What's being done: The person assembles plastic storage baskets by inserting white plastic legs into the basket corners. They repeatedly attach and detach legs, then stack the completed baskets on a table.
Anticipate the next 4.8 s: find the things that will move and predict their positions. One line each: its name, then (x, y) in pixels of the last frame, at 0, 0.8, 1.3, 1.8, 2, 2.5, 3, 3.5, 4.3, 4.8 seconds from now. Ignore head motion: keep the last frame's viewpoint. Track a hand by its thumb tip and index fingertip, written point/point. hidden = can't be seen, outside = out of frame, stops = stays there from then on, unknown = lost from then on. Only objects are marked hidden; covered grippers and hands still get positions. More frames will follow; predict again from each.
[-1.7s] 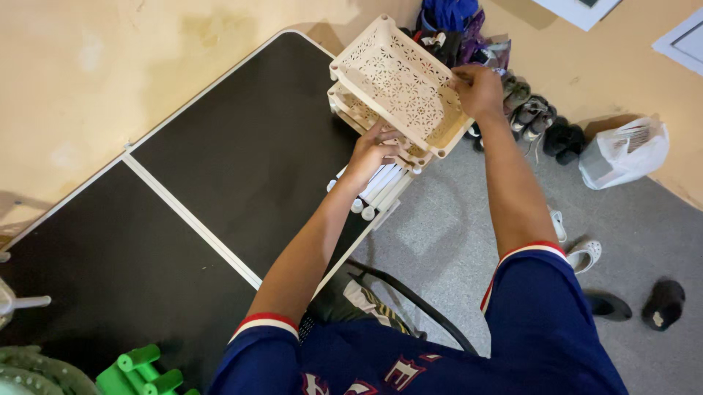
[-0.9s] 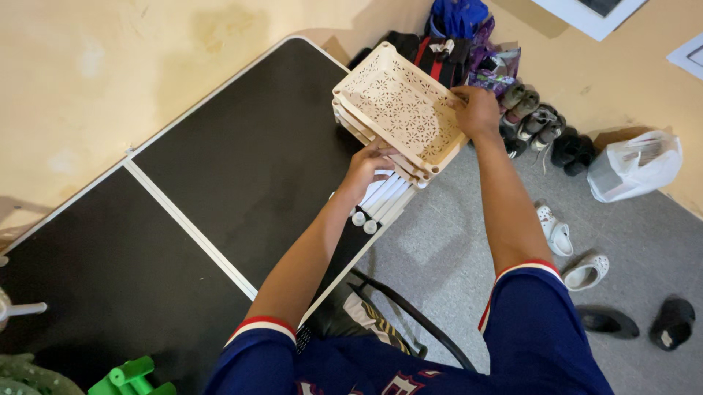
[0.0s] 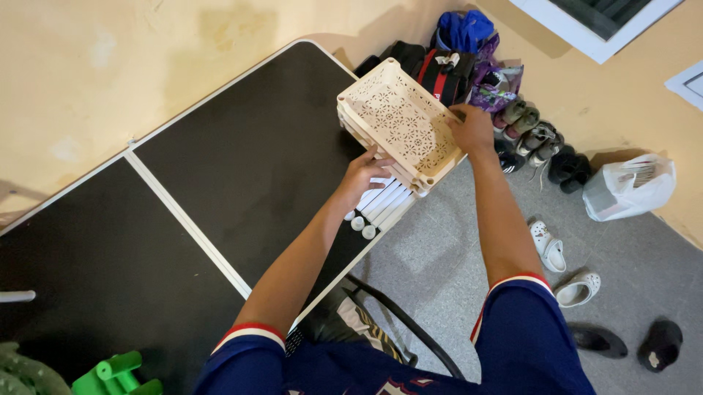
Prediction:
beige floral-patterned basket: (403, 121) (385, 129) (201, 368) stops
left hand: (384, 170)/(374, 145) (349, 170)/(345, 148) (158, 243)/(158, 237) outside outside outside outside outside outside unknown
right hand: (447, 122)/(451, 109) (409, 122)/(412, 111) (252, 178)/(248, 169) (5, 342)/outside outside outside outside outside outside outside

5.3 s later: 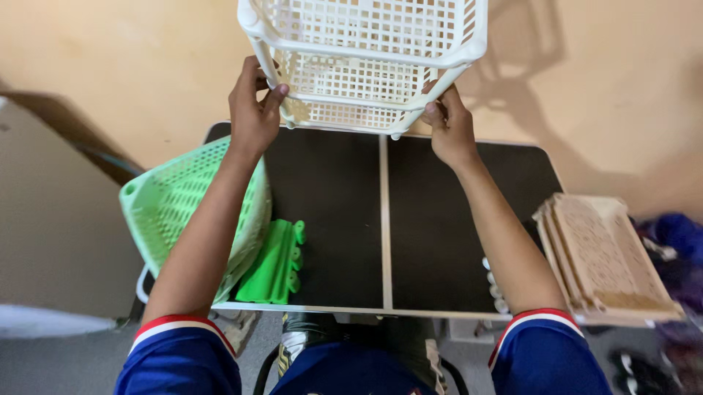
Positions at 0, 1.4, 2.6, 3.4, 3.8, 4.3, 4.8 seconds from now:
white three-tier plastic rack: (357, 71) (415, 172) (443, 173) (439, 174) (430, 185) (428, 193) (415, 184)
left hand: (285, 85)/(271, 66) (392, 203)/(381, 187) (441, 191)/(437, 160) (449, 193)/(444, 155) (384, 148)/(375, 129) (383, 150)/(382, 141) (415, 173)/(409, 157)
right hand: (428, 101)/(426, 88) (479, 180)/(487, 166) (461, 159)/(459, 143) (462, 157)/(456, 146) (472, 160)/(460, 152) (504, 157)/(474, 155) (513, 144)/(505, 130)

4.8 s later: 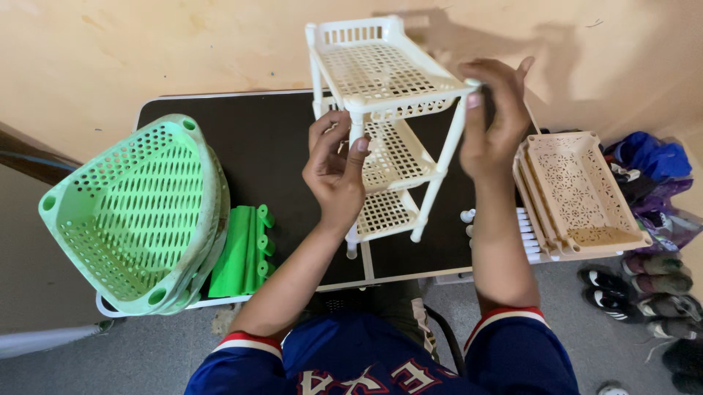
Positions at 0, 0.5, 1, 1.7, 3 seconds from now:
white three-tier plastic rack: (379, 140) (386, 133) (384, 136) (379, 133) (382, 124)
left hand: (363, 140)/(353, 122) (370, 145)/(365, 124) (374, 147)/(374, 120) (359, 156)/(353, 127) (315, 100)/(303, 75)
right hand: (471, 93)/(461, 75) (374, 123)/(375, 99) (377, 125)/(381, 105) (372, 133)/(374, 109) (474, 75)/(486, 39)

